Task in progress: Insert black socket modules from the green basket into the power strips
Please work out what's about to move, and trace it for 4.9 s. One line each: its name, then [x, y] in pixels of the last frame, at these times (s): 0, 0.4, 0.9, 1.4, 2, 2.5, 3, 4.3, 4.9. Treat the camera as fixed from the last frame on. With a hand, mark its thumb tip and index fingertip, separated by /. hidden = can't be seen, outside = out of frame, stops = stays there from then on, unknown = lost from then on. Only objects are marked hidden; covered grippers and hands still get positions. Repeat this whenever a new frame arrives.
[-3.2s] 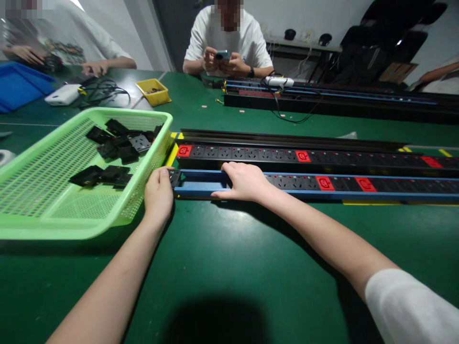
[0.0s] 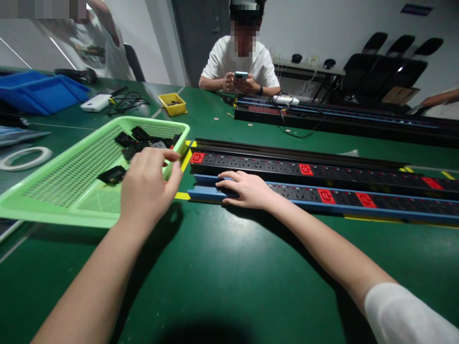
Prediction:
black socket module: hidden hidden hidden [148, 177] [118, 135] [186, 181] [192, 179] [189, 182] [199, 182]
left hand: [180, 166]/[177, 162] [150, 175]/[145, 166] unknown

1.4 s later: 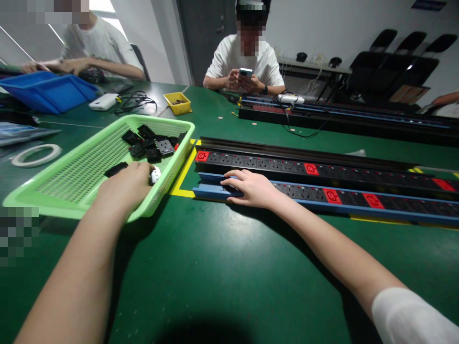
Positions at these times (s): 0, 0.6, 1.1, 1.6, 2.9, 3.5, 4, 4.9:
black socket module: [153, 175] [126, 132] [191, 179] [197, 177] [194, 180] [204, 180] [208, 182] [215, 183]
left hand: [161, 183]/[152, 173] [152, 153]/[103, 123] [205, 183]/[188, 162] [201, 176]/[190, 171] [186, 171]/[191, 169] [203, 176]/[203, 172] [208, 179]/[197, 187] [220, 194]/[212, 178]

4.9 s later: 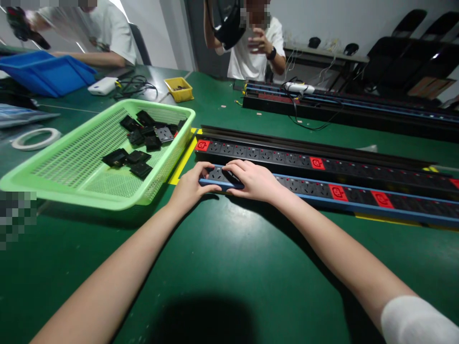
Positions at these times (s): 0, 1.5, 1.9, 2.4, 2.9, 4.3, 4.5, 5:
red socket module: hidden hidden [172, 131] [174, 131] [168, 141] hidden [193, 170] [192, 169]
left hand: [219, 185]/[212, 168] [182, 150]/[177, 139] [182, 145]/[176, 136] [183, 143]/[179, 135] [169, 154]/[170, 144] unknown

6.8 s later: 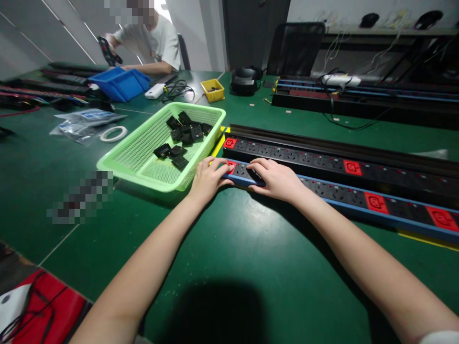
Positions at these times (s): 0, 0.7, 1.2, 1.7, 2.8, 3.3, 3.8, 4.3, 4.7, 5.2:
red socket module: [230, 167] [230, 162] [231, 158] stops
blue power strip: [376, 204] [381, 207] [385, 206] [377, 195] [369, 192] [369, 192] [369, 192] [369, 192] [369, 192] [359, 193]
empty black strip housing: [342, 150] [342, 150] [342, 150] [342, 150] [345, 148] [335, 118] [354, 221] [337, 234] [342, 232] [341, 230]
left hand: [232, 182]/[231, 169] [245, 188]/[243, 161] [264, 189]/[264, 158] [266, 184]/[271, 149] [273, 134]/[269, 137] [317, 107]/[309, 99] [252, 206]/[259, 202] [265, 218]/[269, 215] [267, 221]/[269, 214] [265, 184]/[276, 150]
right hand: [251, 186]/[247, 169] [288, 211]/[288, 184] [335, 209]/[344, 180] [334, 200]/[338, 174] [330, 188]/[330, 178] [446, 123]/[412, 137] outside/[457, 248] [397, 248]/[384, 251] [425, 253]/[411, 286] [379, 214]/[384, 171]

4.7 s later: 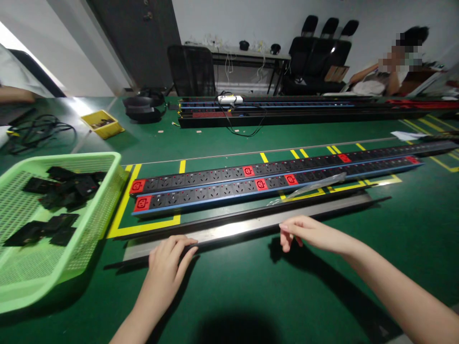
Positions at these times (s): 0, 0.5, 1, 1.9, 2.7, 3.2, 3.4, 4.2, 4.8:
blue power strip: [261, 185] [260, 186] [259, 183] [256, 174] stops
black power strip: [249, 171] [248, 171] [248, 167] [245, 160] stops
empty black strip housing: [251, 226] [250, 225] [250, 225] [250, 225] [260, 200] [264, 200] [252, 202] stops
green plastic basket: [37, 222] [37, 222] [37, 222] [37, 222] [37, 222] [37, 222] [37, 222] [37, 222] [43, 234]
left hand: [193, 251]/[195, 242] [192, 210]/[193, 175] [191, 199]/[194, 171] [190, 190]/[185, 161] [198, 210]/[189, 189] [67, 213]/[32, 229] [76, 210]/[80, 216] [84, 179]/[64, 171] [101, 184]/[91, 173]
right hand: [278, 225]/[282, 246] [274, 196]/[268, 166] [272, 193]/[266, 164] [268, 183]/[264, 158] [250, 212]/[246, 187] [251, 210]/[246, 187] [239, 215]/[232, 189] [173, 215]/[178, 202] [173, 213]/[178, 203]

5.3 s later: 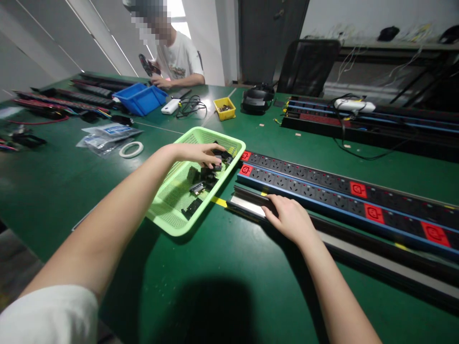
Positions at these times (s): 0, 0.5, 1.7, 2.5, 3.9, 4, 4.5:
left hand: [220, 163]/[224, 154] [230, 160]/[236, 155] [240, 198]/[227, 186] [228, 189]/[229, 181] [233, 185]/[234, 180] [235, 187]/[237, 182] [244, 195]/[237, 181]
right hand: [265, 207]/[267, 200] [266, 209]/[268, 198] [276, 217]/[283, 200] [281, 217]/[285, 201] stops

